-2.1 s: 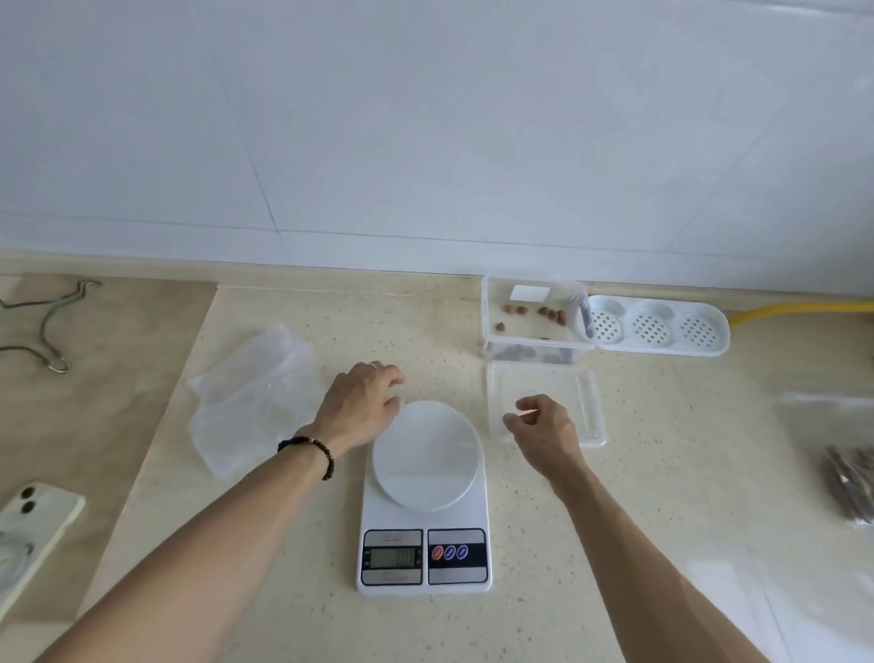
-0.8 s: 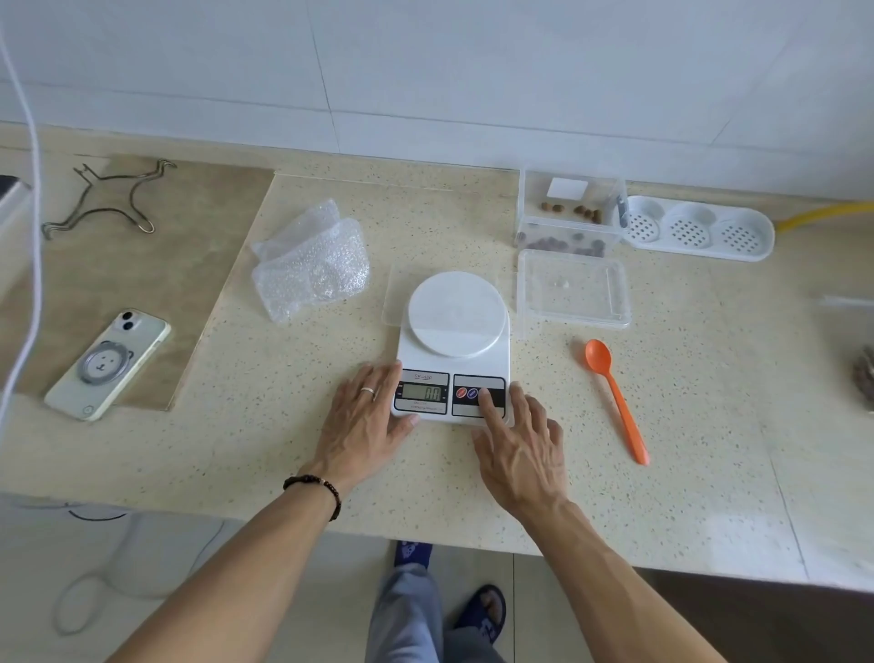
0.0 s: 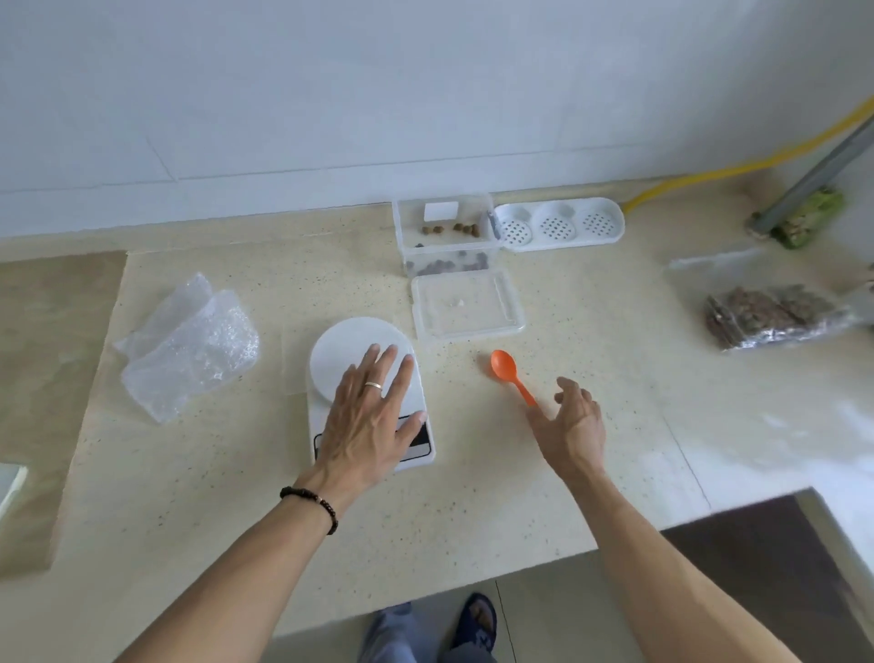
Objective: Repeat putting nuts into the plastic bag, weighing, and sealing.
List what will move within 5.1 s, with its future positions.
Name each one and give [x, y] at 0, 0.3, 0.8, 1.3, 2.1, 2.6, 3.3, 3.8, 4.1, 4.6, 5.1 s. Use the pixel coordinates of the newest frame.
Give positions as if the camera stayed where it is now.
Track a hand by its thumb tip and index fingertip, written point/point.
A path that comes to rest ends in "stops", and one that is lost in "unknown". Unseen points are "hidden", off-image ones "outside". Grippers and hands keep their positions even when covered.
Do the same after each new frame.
orange plastic spoon: [526, 394] [532, 405] [485, 316] [457, 257] [486, 175] [492, 174] [457, 209] [490, 191] [477, 213] [492, 217] [456, 247]
clear zip bag: [332, 355] [332, 355] [332, 355] [356, 299] [412, 220] [400, 217] [388, 229] [392, 229] [397, 224] [403, 236] [402, 230]
portion of brown nuts: [451, 230] [451, 230] [451, 230] [451, 230] [451, 230] [451, 230] [451, 230] [451, 230] [451, 230] [451, 230] [434, 245]
left hand: [418, 409]/[402, 361] [457, 386]/[449, 342] [392, 330]/[379, 300] [380, 260]/[398, 270] [448, 224]/[428, 179] [447, 224]/[430, 159] [434, 234]/[420, 178] [417, 235]/[396, 188] [421, 233]/[406, 194] [422, 249]/[414, 198] [436, 235]/[417, 200]
right hand: [529, 408]/[559, 382] [546, 424]/[539, 417] [462, 333]/[470, 330] [443, 293]/[440, 287] [477, 213]/[465, 207] [506, 172]/[491, 190] [486, 189]/[473, 186] [519, 179]/[501, 172] [512, 203]/[488, 205] [517, 196]/[499, 209] [487, 224]/[469, 226]

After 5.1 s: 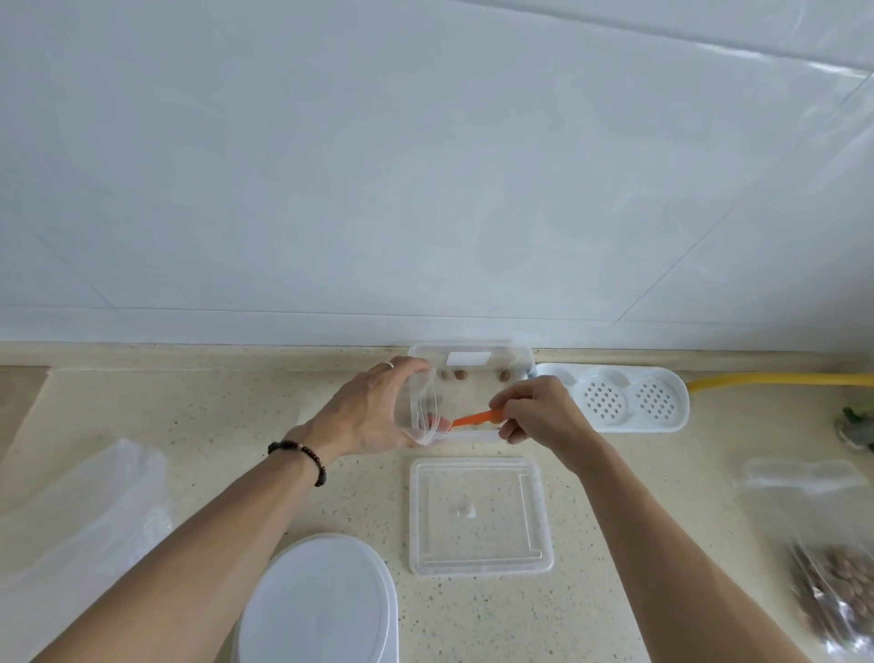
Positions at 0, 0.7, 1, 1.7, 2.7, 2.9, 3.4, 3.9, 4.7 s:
orange plastic spoon: [472, 420] [532, 377] [515, 370] [499, 383] [507, 385] [531, 367] [506, 359] [540, 388] [496, 421]
clear zip bag: [404, 410] [388, 373] [423, 372] [408, 400] [369, 401] [377, 394] [433, 372] [410, 403] [411, 404]
portion of brown nuts: [444, 424] [483, 371] [473, 378] hidden [291, 428] [299, 429] hidden hidden hidden
left hand: [449, 439]/[431, 366] [387, 382]/[405, 329] [444, 388]/[436, 326] [437, 435]/[424, 358] [414, 407]/[404, 342] [423, 397]/[413, 338] [465, 386]/[438, 326] [430, 432]/[427, 363] [430, 434]/[427, 363]
right hand: [518, 417]/[494, 414] [589, 396]/[569, 383] [570, 372]/[543, 364] [539, 390]/[512, 390] [560, 401]/[540, 391] [593, 384]/[572, 375] [570, 354]/[532, 353] [583, 395]/[552, 395] [538, 408]/[509, 412]

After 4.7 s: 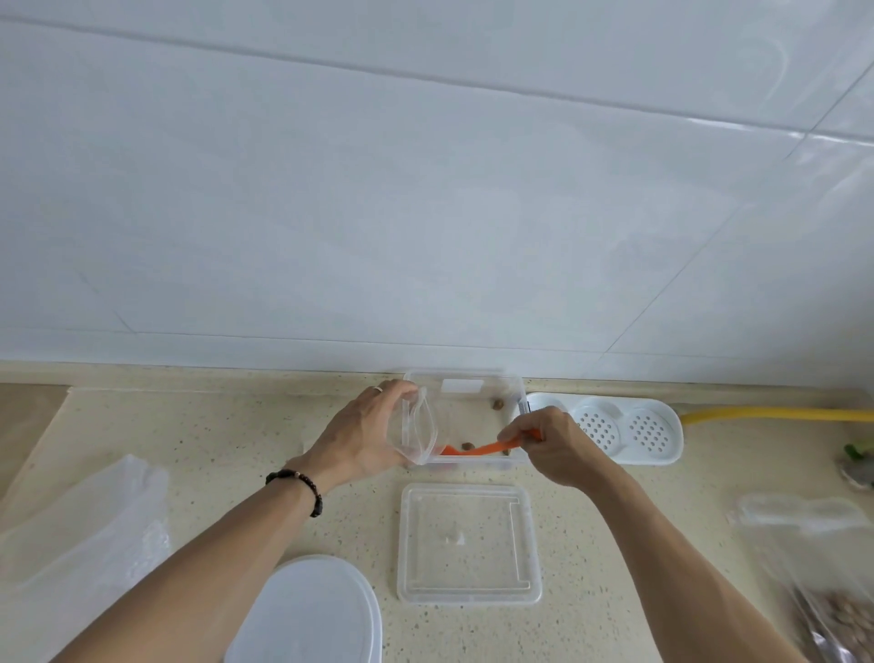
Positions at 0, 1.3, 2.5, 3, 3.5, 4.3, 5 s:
orange plastic spoon: [486, 448] [507, 387] [497, 404] [502, 425] [499, 440] [473, 437] [519, 383]
clear zip bag: [403, 429] [436, 394] [410, 432] [408, 431] [399, 433] [407, 433] [383, 413]
left hand: [420, 459]/[420, 390] [453, 411]/[429, 355] [428, 455]/[419, 393] [420, 457]/[417, 393] [412, 460]/[416, 397] [438, 459]/[428, 402] [418, 420]/[410, 364]
right hand: [527, 436]/[499, 440] [564, 383]/[522, 377] [530, 409]/[506, 407] [522, 417]/[518, 416] [539, 414]/[531, 428] [520, 435]/[498, 431] [582, 387]/[552, 381]

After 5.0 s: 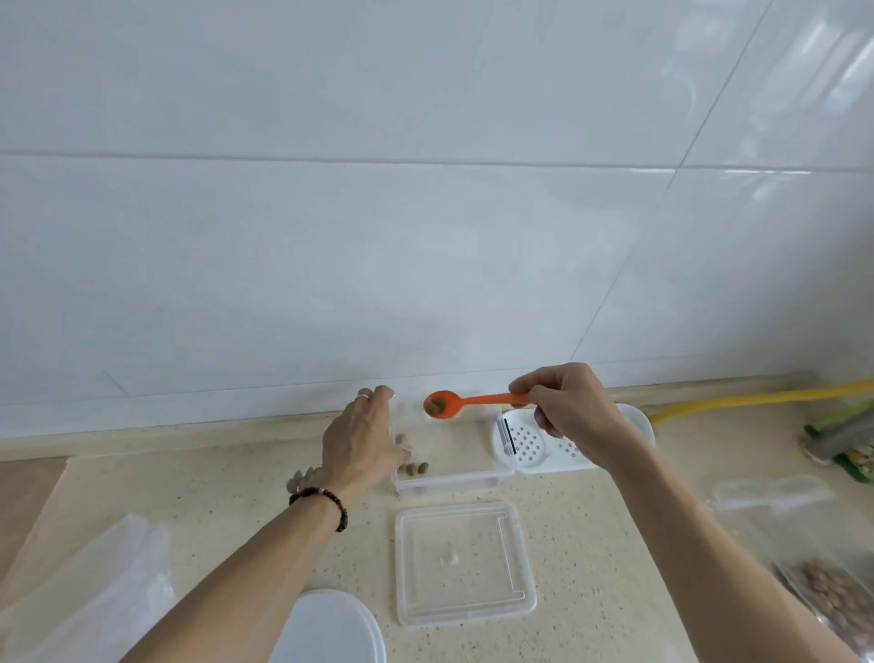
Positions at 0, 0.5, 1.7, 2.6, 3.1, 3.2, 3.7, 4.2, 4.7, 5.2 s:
orange plastic spoon: [485, 399] [478, 404] outside stops
clear zip bag: [369, 444] [407, 439] outside outside outside outside outside outside [389, 662] [395, 634]
portion of brown nuts: [302, 483] hidden hidden outside outside outside outside outside outside outside
left hand: [402, 446]/[390, 395] [420, 444]/[393, 392] outside/[492, 578] [316, 609]/[327, 609] outside/[236, 634] outside outside outside/[291, 589] [438, 566]/[432, 528] [435, 529]/[439, 525]
right hand: [542, 396]/[514, 394] [532, 408]/[494, 401] outside [453, 629]/[442, 610] [404, 628]/[423, 569] [371, 659]/[387, 585] outside/[356, 610] [414, 632]/[437, 555] [530, 644]/[525, 638] [476, 620]/[470, 633]

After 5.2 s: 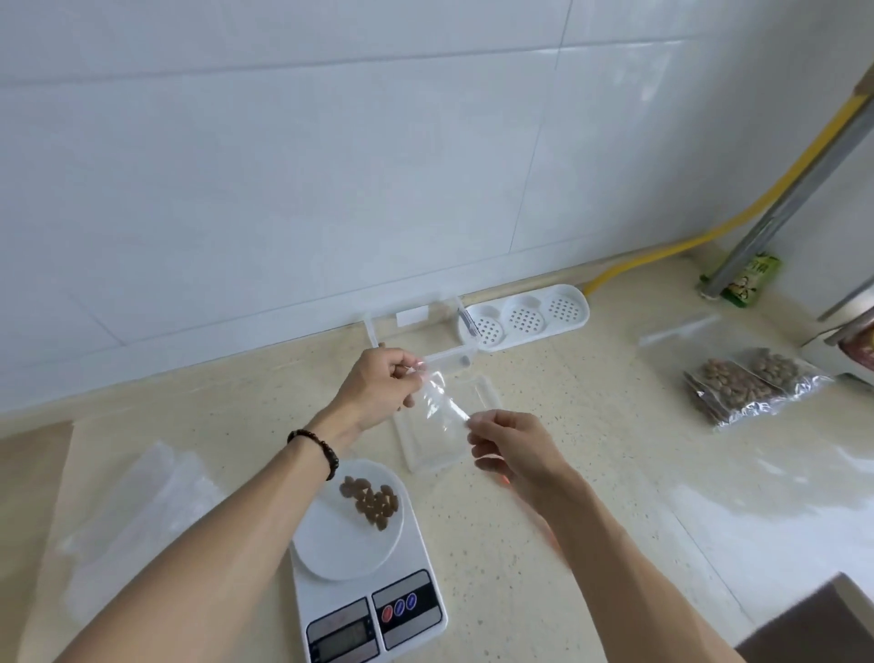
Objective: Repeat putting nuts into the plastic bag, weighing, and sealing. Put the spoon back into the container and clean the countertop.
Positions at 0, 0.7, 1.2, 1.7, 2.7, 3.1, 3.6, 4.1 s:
clear zip bag: [410, 451] [483, 423] [509, 385] [623, 348] [700, 364] [710, 365] stops
clear plastic container lid: [448, 421] [448, 421] [448, 421] [448, 421] [448, 421] [448, 421] [454, 417] [502, 385]
portion of brown nuts: [371, 500] [479, 483] [515, 441] [639, 391] [736, 386] stops
left hand: [424, 372]/[427, 370] [471, 299]/[462, 324] [520, 299]/[516, 319] [633, 294]/[630, 308] [693, 321]/[669, 315] [596, 351]/[567, 326] [448, 422]/[393, 404] [490, 396]/[448, 379]
right hand: [468, 425]/[465, 433] [529, 316]/[538, 341] [539, 300]/[542, 319] [678, 278]/[676, 312] [772, 367]/[763, 360] [642, 331]/[642, 316] [488, 403]/[496, 392] [542, 361]/[541, 338]

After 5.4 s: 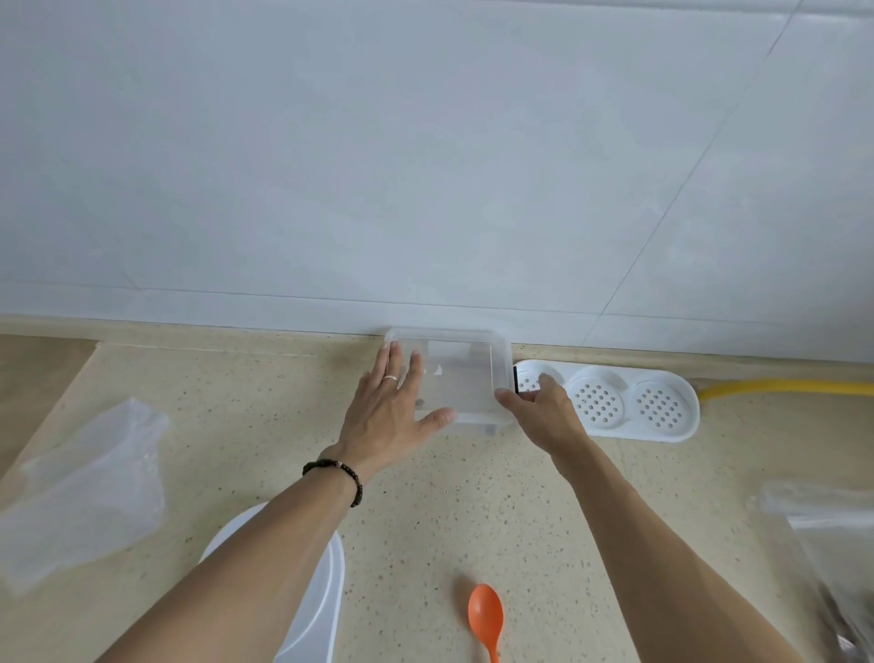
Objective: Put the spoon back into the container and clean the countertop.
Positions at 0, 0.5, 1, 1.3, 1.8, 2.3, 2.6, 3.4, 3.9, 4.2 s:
orange plastic spoon: [492, 645] [492, 645] [492, 645] outside [520, 600] [635, 421] [626, 395] stops
left hand: [452, 408]/[412, 346] [454, 409]/[413, 347] [472, 482]/[451, 419] [462, 610]/[449, 541] [482, 605]/[474, 577] [609, 414]/[590, 430] [603, 381]/[578, 393] [531, 409]/[517, 381] [103, 522]/[135, 444] [65, 565]/[48, 463]
right hand: [499, 391]/[528, 385] [513, 392]/[506, 394] [522, 471]/[532, 455] [494, 628]/[503, 639] [520, 599]/[525, 607] [650, 418]/[648, 426] [636, 390]/[633, 398] [601, 391]/[607, 376] [190, 495]/[238, 440] [87, 540]/[92, 446]

